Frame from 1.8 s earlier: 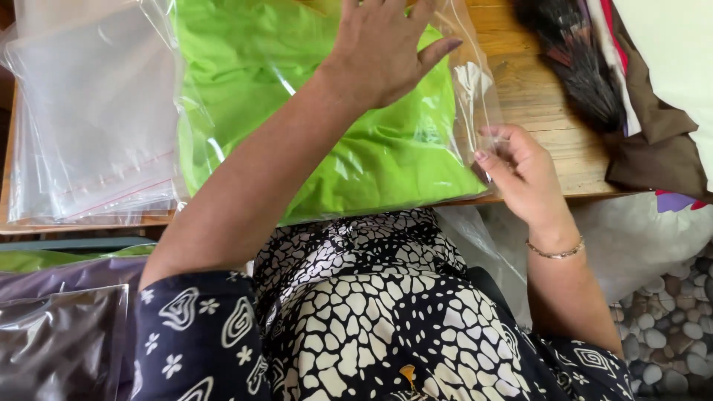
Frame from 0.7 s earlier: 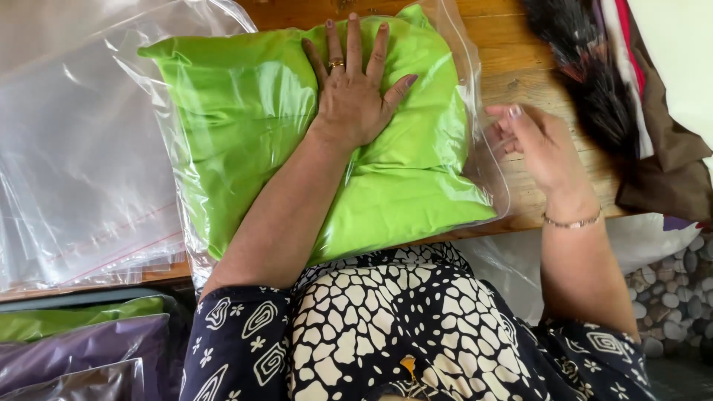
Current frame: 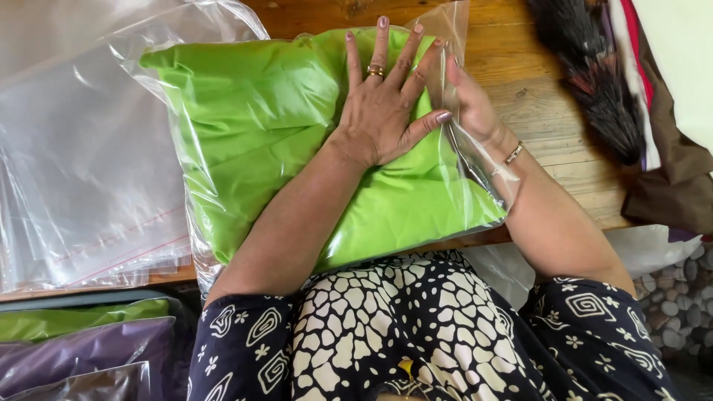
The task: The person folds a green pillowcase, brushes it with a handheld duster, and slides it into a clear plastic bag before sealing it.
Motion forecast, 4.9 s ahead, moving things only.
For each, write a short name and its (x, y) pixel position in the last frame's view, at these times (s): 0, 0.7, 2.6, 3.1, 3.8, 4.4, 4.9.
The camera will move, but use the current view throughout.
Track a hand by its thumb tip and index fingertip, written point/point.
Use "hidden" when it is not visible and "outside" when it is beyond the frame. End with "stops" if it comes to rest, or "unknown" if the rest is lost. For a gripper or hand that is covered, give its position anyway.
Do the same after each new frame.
green pillow in a clear plastic bag: (323, 150) (323, 150) (357, 168) stops
left hand: (452, 117)/(441, 43) (445, 128)/(429, 64) unknown
right hand: (449, 60)/(414, 45) (444, 49)/(445, 55) outside (467, 22)/(469, 17) (465, 17)/(470, 23) (469, 19)/(475, 26) (466, 25)/(493, 11)

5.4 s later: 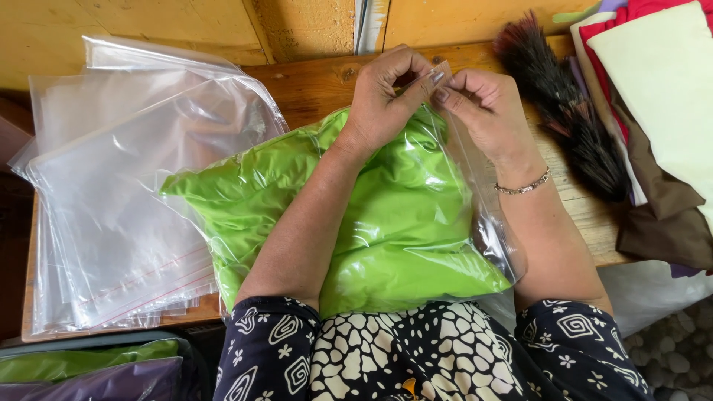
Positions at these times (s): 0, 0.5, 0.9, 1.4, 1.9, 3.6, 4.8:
green pillow in a clear plastic bag: (348, 212) (348, 212) (347, 211) (347, 211) (347, 211) (337, 210) (308, 195)
left hand: (438, 73)/(428, 86) (430, 67)/(415, 81) (431, 80)/(426, 87) (433, 83)/(427, 91) (436, 88)/(422, 96) (435, 58)/(438, 66) (434, 130)/(427, 91)
right hand: (432, 97)/(432, 100) (435, 103)/(444, 118) (433, 110)/(441, 115) (436, 106)/(437, 109) (430, 102)/(439, 106) (479, 223)/(509, 239) (492, 238)/(498, 240)

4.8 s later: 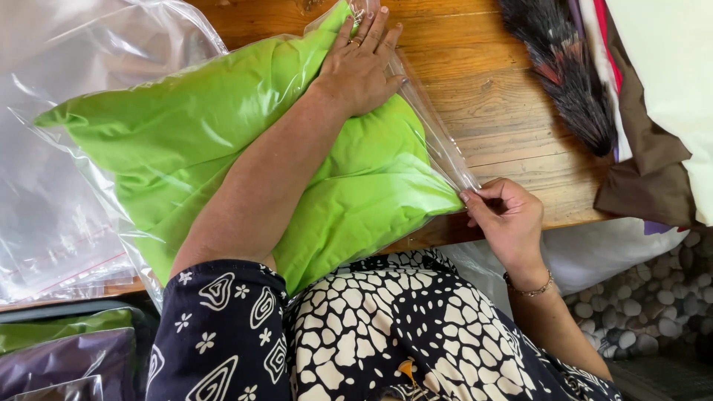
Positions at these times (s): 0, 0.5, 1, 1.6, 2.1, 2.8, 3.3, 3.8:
left hand: (406, 74)/(400, 25) (405, 85)/(389, 19) (403, 93)/(389, 17) (406, 94)/(385, 13) (400, 87)/(379, 14) (406, 85)/(384, 16) stops
right hand: (463, 197)/(470, 200) (465, 198)/(467, 193) (445, 114)/(455, 105) (409, 100)/(438, 55) (441, 150)/(452, 95) (418, 115)/(441, 70) (405, 112)/(438, 64) (393, 141)/(389, 106)

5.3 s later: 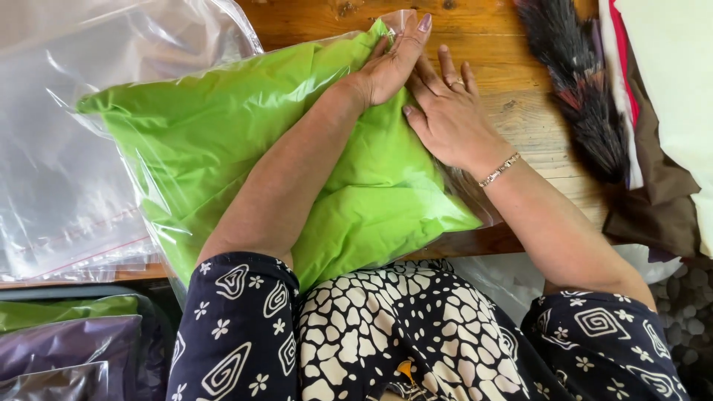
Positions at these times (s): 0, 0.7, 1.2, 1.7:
green pillow in a clear plastic bag: (284, 156) (281, 157) (287, 160) (348, 147)
left hand: (426, 23)/(421, 17) (438, 85)/(429, 35) (448, 52)/(443, 39) (334, 15)/(319, 7)
right hand: (404, 109)/(405, 66) (450, 203)/(442, 166) (465, 208)/(490, 165) (513, 127)/(523, 102)

